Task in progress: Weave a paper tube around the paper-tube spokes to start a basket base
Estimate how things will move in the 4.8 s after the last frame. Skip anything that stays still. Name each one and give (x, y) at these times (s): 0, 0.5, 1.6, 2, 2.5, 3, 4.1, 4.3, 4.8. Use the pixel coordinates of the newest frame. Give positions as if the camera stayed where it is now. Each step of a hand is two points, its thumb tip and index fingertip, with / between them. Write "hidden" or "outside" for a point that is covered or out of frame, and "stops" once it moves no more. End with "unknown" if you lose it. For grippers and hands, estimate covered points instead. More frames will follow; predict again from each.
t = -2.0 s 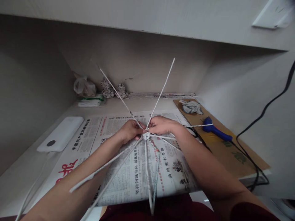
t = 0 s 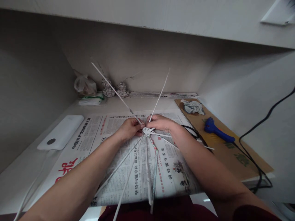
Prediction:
woven paper-tube basket base with spokes: (147, 131) (147, 133) (147, 132) (148, 134) (144, 132) (138, 122) (147, 127) stops
left hand: (149, 127)/(145, 127) (150, 128)/(147, 127) (148, 130)/(148, 129) (150, 131)/(148, 131) (147, 129)/(141, 129) (139, 117)/(133, 118) (148, 122)/(143, 122) stops
right hand: (147, 127)/(146, 126) (146, 126)/(146, 124) (145, 125)/(146, 124) (144, 125)/(145, 125) (161, 123)/(158, 120) (151, 124)/(157, 135) (148, 121)/(150, 121) (148, 120)/(149, 116) (146, 119)/(147, 122)

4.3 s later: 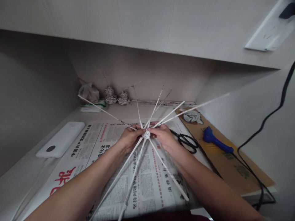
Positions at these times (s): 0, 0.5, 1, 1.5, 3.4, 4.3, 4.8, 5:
right hand: (148, 128)/(149, 125) (147, 128)/(147, 131) stops

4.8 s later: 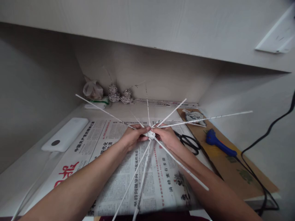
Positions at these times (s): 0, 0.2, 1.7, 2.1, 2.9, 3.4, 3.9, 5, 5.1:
woven paper-tube basket base with spokes: (151, 134) (150, 133) (161, 127) (154, 131) (149, 131) (147, 132) (149, 132) (135, 120) (140, 123)
left hand: (151, 128)/(148, 130) (151, 127)/(149, 129) (153, 134)/(155, 127) (153, 135)/(155, 127) (151, 126)/(148, 128) (148, 127)/(145, 128) (151, 130)/(149, 128) (134, 115)/(134, 117) (137, 118)/(137, 120)

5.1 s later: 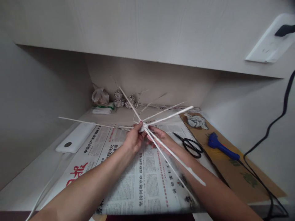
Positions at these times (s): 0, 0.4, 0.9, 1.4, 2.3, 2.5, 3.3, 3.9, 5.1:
woven paper-tube basket base with spokes: (144, 126) (149, 130) (152, 132) (157, 133) (154, 137) stops
left hand: (141, 121)/(141, 124) (149, 126)/(145, 129) (154, 130)/(152, 131) (151, 135)/(153, 126) (154, 133)/(150, 129) (153, 133)/(151, 130) (153, 131)/(150, 129) (153, 133)/(152, 125) (148, 135)/(156, 125)
right hand: (148, 136)/(146, 128) (148, 140)/(148, 131) (151, 128)/(150, 131) (156, 126)/(159, 130) (152, 131)/(155, 133) (151, 131)/(155, 134) (152, 129)/(156, 133) (152, 129)/(155, 134) (153, 130)/(154, 134)

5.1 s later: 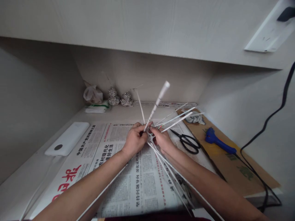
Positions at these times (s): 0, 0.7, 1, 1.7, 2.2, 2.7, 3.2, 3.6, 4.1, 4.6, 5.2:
left hand: (145, 133)/(152, 123) (149, 130)/(150, 130) (150, 130)/(149, 130) (149, 130)/(148, 130) (150, 128)/(148, 130) (147, 126)/(148, 127) (144, 123)/(142, 121) (150, 130)/(144, 130) (150, 129)/(144, 130) (150, 131)/(146, 127) (148, 130)/(146, 128)

